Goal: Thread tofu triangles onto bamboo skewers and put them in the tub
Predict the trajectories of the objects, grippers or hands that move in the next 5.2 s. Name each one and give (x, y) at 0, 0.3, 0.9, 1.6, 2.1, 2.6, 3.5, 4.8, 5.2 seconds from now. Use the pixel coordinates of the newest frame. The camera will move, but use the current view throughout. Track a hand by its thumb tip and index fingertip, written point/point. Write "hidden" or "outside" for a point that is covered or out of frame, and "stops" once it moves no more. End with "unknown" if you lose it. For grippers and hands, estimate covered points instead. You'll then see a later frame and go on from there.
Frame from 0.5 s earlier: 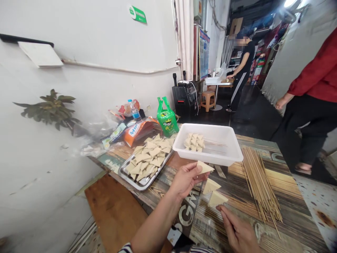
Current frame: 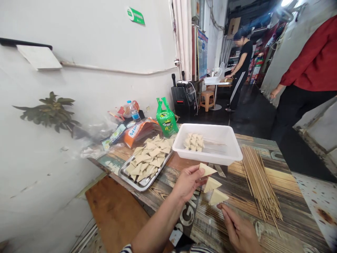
bamboo skewer with tofu triangles: (215, 193) (216, 191) (234, 148) (216, 134) hidden hidden (215, 139) stops
tofu triangle: (207, 170) (209, 170) (227, 137) (222, 133) hidden hidden (221, 141) stops
bamboo skewer: hidden hidden hidden hidden hidden hidden hidden (244, 189) (212, 197)
left hand: (205, 170)/(208, 168) (206, 168)/(209, 165) (196, 173)/(194, 164) (202, 185)/(205, 179) (202, 189)/(207, 186) (203, 190)/(210, 187) (202, 183)/(208, 180) (197, 175)/(203, 168) (165, 147)/(166, 142)
right hand: (225, 216)/(218, 206) (225, 213)/(219, 204) (243, 160)/(241, 164) (204, 128)/(203, 130) unknown

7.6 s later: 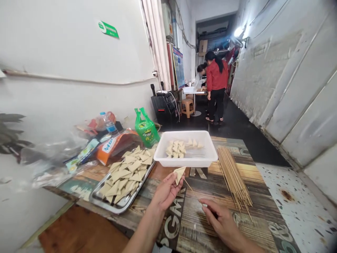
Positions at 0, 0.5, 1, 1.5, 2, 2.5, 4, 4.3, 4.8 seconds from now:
bamboo skewer: (195, 195) (195, 195) (195, 194) (195, 195) (196, 196) (196, 196) (193, 187) (196, 185) (192, 188)
tofu triangle: (180, 174) (177, 173) (177, 173) (179, 174) (184, 178) (184, 179) (196, 192) (200, 190) (196, 194)
left hand: (177, 174)/(179, 172) (174, 171)/(176, 170) (175, 171)/(176, 171) (176, 172)/(179, 173) (181, 175)/(184, 176) (182, 174)/(187, 177) (189, 182)/(190, 179) (149, 166)/(148, 160) (135, 160)/(128, 159)

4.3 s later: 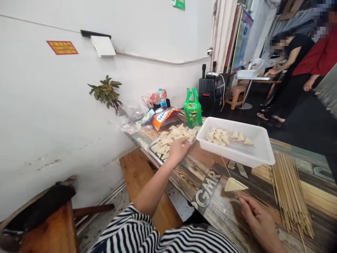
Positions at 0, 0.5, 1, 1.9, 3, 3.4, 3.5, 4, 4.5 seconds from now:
bamboo skewer: (232, 179) (228, 179) (227, 179) (227, 184) (224, 182) stops
tofu triangle: (234, 186) (231, 187) (231, 187) (231, 190) (228, 191) (228, 191) (228, 191) (227, 192) (230, 191)
left hand: (191, 143)/(191, 138) (179, 134)/(173, 131) (181, 130)/(176, 131) (214, 155)/(216, 156) (209, 151)/(210, 150) stops
right hand: (241, 203)/(237, 198) (238, 200)/(231, 200) (237, 200)/(231, 200) (239, 207)/(233, 202) (236, 207)/(227, 203) (237, 206)/(227, 203) (237, 206)/(227, 203) (238, 207)/(230, 203) (238, 209)/(231, 202)

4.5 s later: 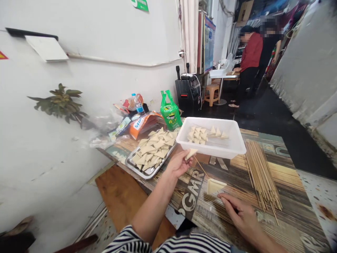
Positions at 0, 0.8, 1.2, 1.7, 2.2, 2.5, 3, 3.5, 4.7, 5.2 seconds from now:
bamboo skewer: (209, 177) (210, 179) (210, 180) (210, 182) (211, 185) (211, 185) (212, 179) (214, 177) (209, 176) (210, 175)
tofu triangle: (191, 153) (195, 155) (196, 156) (197, 159) (200, 163) (201, 164) (214, 177) (212, 172) (208, 174) (209, 173)
left hand: (190, 150)/(193, 151) (194, 153)/(196, 154) (192, 152)/(196, 150) (194, 156)/(197, 155) (196, 158)/(199, 158) (197, 160)/(201, 160) (209, 169)/(214, 170) (192, 152)/(191, 148) (174, 144)/(174, 145) (170, 142)/(174, 138)

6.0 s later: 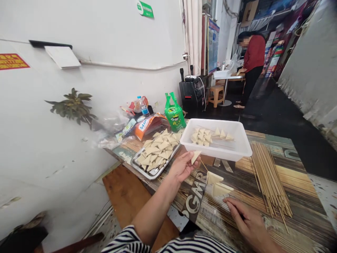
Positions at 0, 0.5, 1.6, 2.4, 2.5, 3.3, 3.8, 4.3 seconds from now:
bamboo skewer: (214, 181) (212, 182) (213, 181) (212, 181) (212, 181) (215, 183) (222, 179) (216, 139)
tofu triangle: (221, 190) (219, 191) (219, 191) (219, 191) (219, 191) (219, 191) (225, 184) (215, 137)
tofu triangle: (213, 179) (211, 180) (211, 179) (211, 180) (212, 179) (213, 180) (219, 173) (222, 137)
tofu triangle: (195, 156) (194, 156) (195, 157) (199, 160) (200, 160) (204, 163) (215, 163) (228, 137)
left hand: (194, 153)/(196, 152) (192, 152)/(195, 152) (194, 152)/(196, 152) (199, 155)/(201, 154) (199, 156)/(202, 155) (203, 159)/(205, 158) (208, 163)/(209, 160) (202, 176)/(201, 166)
right hand: (229, 208)/(224, 202) (229, 209)/(222, 202) (228, 208)/(222, 202) (228, 208)/(221, 202) (228, 208)/(222, 202) (229, 209)/(223, 202) (233, 201)/(228, 195) (212, 136)/(210, 138)

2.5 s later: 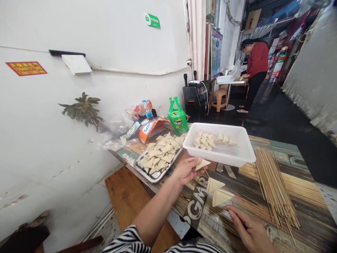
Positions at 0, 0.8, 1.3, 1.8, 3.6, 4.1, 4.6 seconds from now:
bamboo skewer: (215, 186) (217, 189) (225, 185) (219, 143) (221, 140) stops
tofu triangle: (221, 197) (222, 198) (228, 191) (218, 142) (218, 138) stops
tofu triangle: (214, 185) (215, 185) (222, 179) (224, 142) stops
tofu triangle: (202, 164) (207, 168) (217, 168) (231, 142) stops
bamboo skewer: hidden hidden hidden hidden hidden (280, 174) (288, 182)
left hand: (202, 160)/(204, 160) (206, 164)/(207, 163) (210, 168)/(211, 164) (205, 181)/(203, 171) (185, 159)/(188, 154) (174, 144)/(176, 145) (169, 144)/(171, 140)
right hand: (231, 216)/(224, 209) (232, 217)/(226, 209) (236, 208)/(231, 202) (214, 141)/(212, 143) unknown

